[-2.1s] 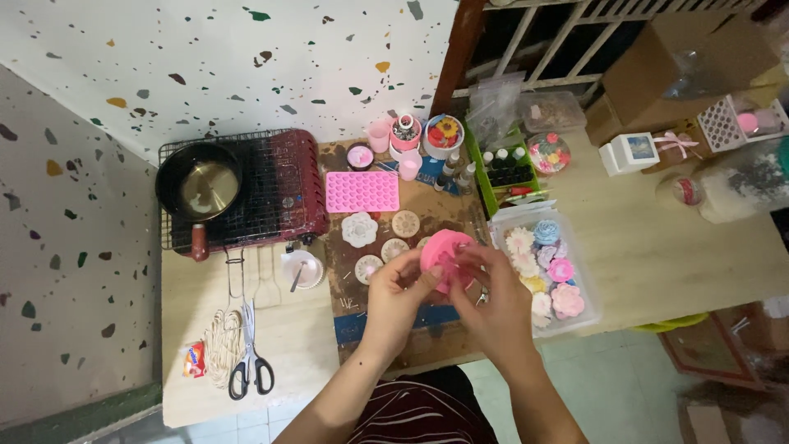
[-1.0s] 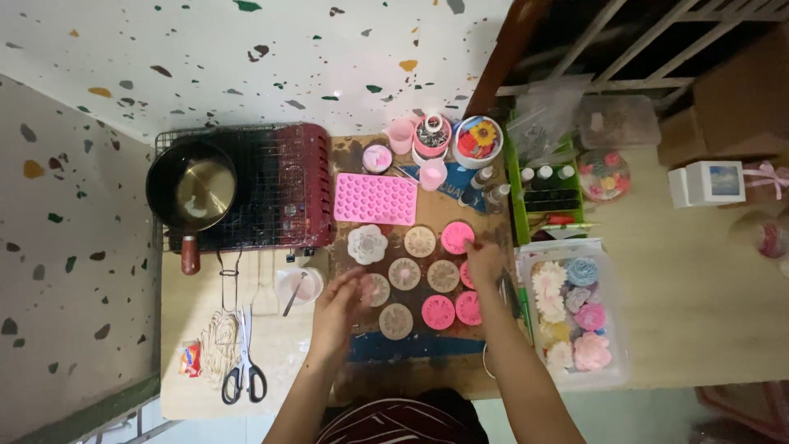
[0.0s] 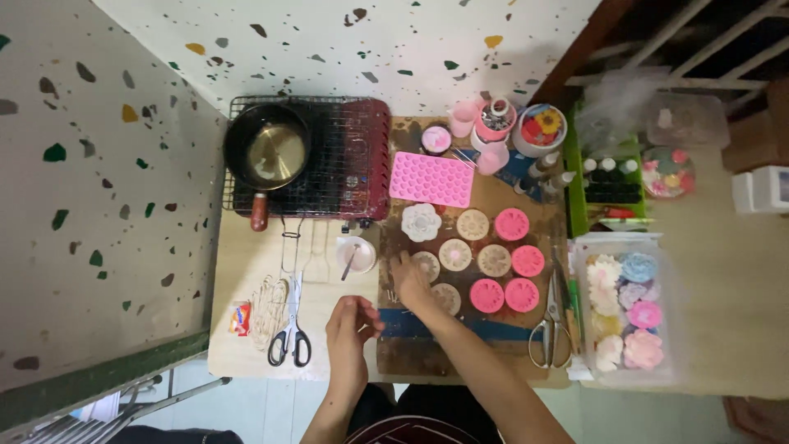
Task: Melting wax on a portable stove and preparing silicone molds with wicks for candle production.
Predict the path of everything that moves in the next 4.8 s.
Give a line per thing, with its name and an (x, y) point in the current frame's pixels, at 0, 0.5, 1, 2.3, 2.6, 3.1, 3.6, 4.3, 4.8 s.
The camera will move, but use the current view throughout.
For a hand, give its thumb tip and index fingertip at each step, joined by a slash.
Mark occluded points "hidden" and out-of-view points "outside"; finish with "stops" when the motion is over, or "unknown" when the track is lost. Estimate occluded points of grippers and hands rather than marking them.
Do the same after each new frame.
round beige silicone mold: (493, 260) (493, 260) (500, 252) (598, 347) (600, 353) (599, 349) (594, 342) (518, 270) (498, 253)
left hand: (349, 299)/(368, 307) (496, 246)/(493, 233) (497, 270)/(510, 257) (579, 363)/(578, 338) (585, 382)/(580, 356) (583, 372)/(575, 349) (576, 360)/(570, 337) (501, 268)/(495, 259) (421, 297)/(424, 295)
right hand: (396, 268)/(398, 261) (517, 345)/(520, 341) (553, 359)/(555, 357) (629, 377)/(635, 376) (615, 378)/(625, 378) (610, 372)/(618, 363) (593, 355)/(600, 348) (534, 279)/(537, 273) (506, 257)/(512, 257)

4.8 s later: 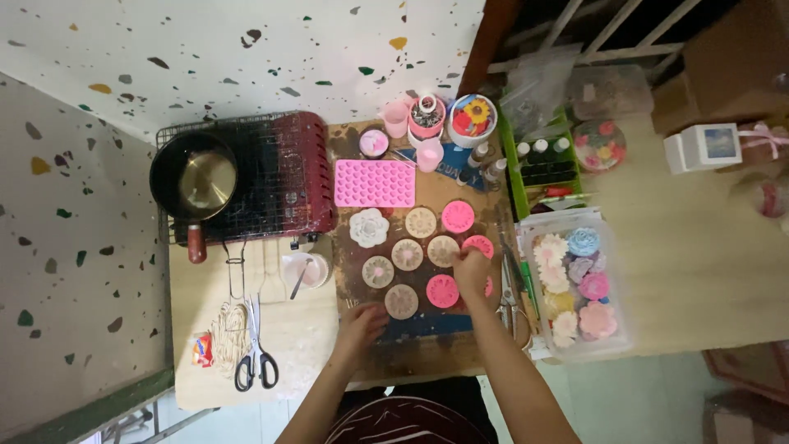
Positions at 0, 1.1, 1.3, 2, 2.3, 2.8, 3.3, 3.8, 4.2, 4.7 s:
round pink silicone mold: (478, 247) (478, 247) (478, 247) (490, 237) (490, 239) (549, 306) (549, 331) (543, 333) (540, 337) (533, 345)
short white wick piece: hidden (335, 354) (372, 356) (523, 363) (532, 356) (568, 327) hidden hidden hidden hidden
left hand: (373, 308)/(377, 304) (321, 332)/(336, 340) (362, 303)/(365, 305) (482, 250)/(492, 233) (482, 252)/(487, 236) (526, 304)/(521, 288) (527, 341)/(526, 320) (525, 354)/(519, 331) (530, 368)/(520, 340) (536, 384)/(528, 355)
right hand: (453, 253)/(459, 252) (378, 320)/(373, 311) (388, 321)/(381, 309) (514, 353)/(514, 348) (527, 337)/(528, 333) (573, 334)/(577, 325) (557, 358)/(566, 353) (551, 359)/(562, 353) (544, 357)/(557, 352) (531, 359)/(544, 345)

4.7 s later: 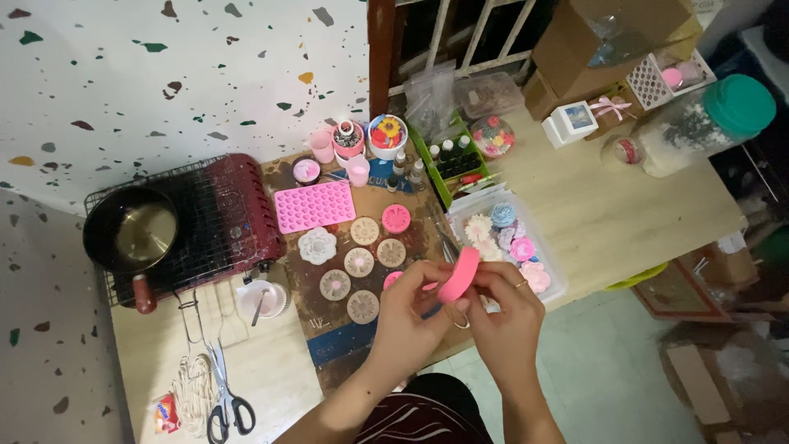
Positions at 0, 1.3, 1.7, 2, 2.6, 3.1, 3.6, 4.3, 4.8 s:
left hand: (466, 301)/(455, 280) (437, 275)/(433, 264) (437, 276)/(431, 255) (439, 277)/(431, 256) (443, 283)/(432, 261) (448, 289)/(437, 265) (456, 296)/(443, 275) stops
right hand: (464, 291)/(470, 275) (474, 281)/(478, 276) (467, 288)/(467, 278) (466, 289)/(461, 271) (463, 288)/(494, 274) (464, 289)/(492, 281) (468, 297)/(496, 299) (467, 298)/(511, 293) (470, 292)/(499, 283)

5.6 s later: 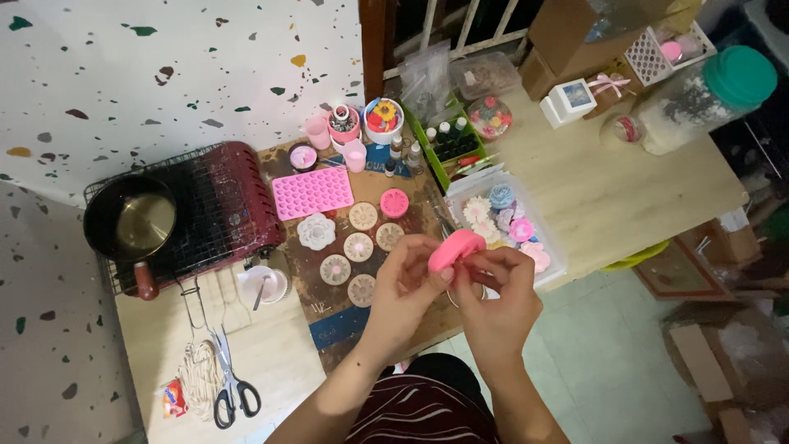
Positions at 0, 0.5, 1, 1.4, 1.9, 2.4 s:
round pink silicone mold: (456, 250) (457, 253) (452, 250) (441, 241) (432, 226) (431, 222)
left hand: (447, 273)/(439, 246) (453, 275)/(446, 249) (440, 257)/(434, 237) (416, 247)/(414, 237) (334, 330)/(340, 324) (330, 338)/(336, 336)
right hand: (457, 266)/(492, 254) (458, 269)/(487, 255) (463, 264)/(486, 252) (457, 241)/(457, 240) (439, 225)/(446, 226) (435, 221)/(437, 220)

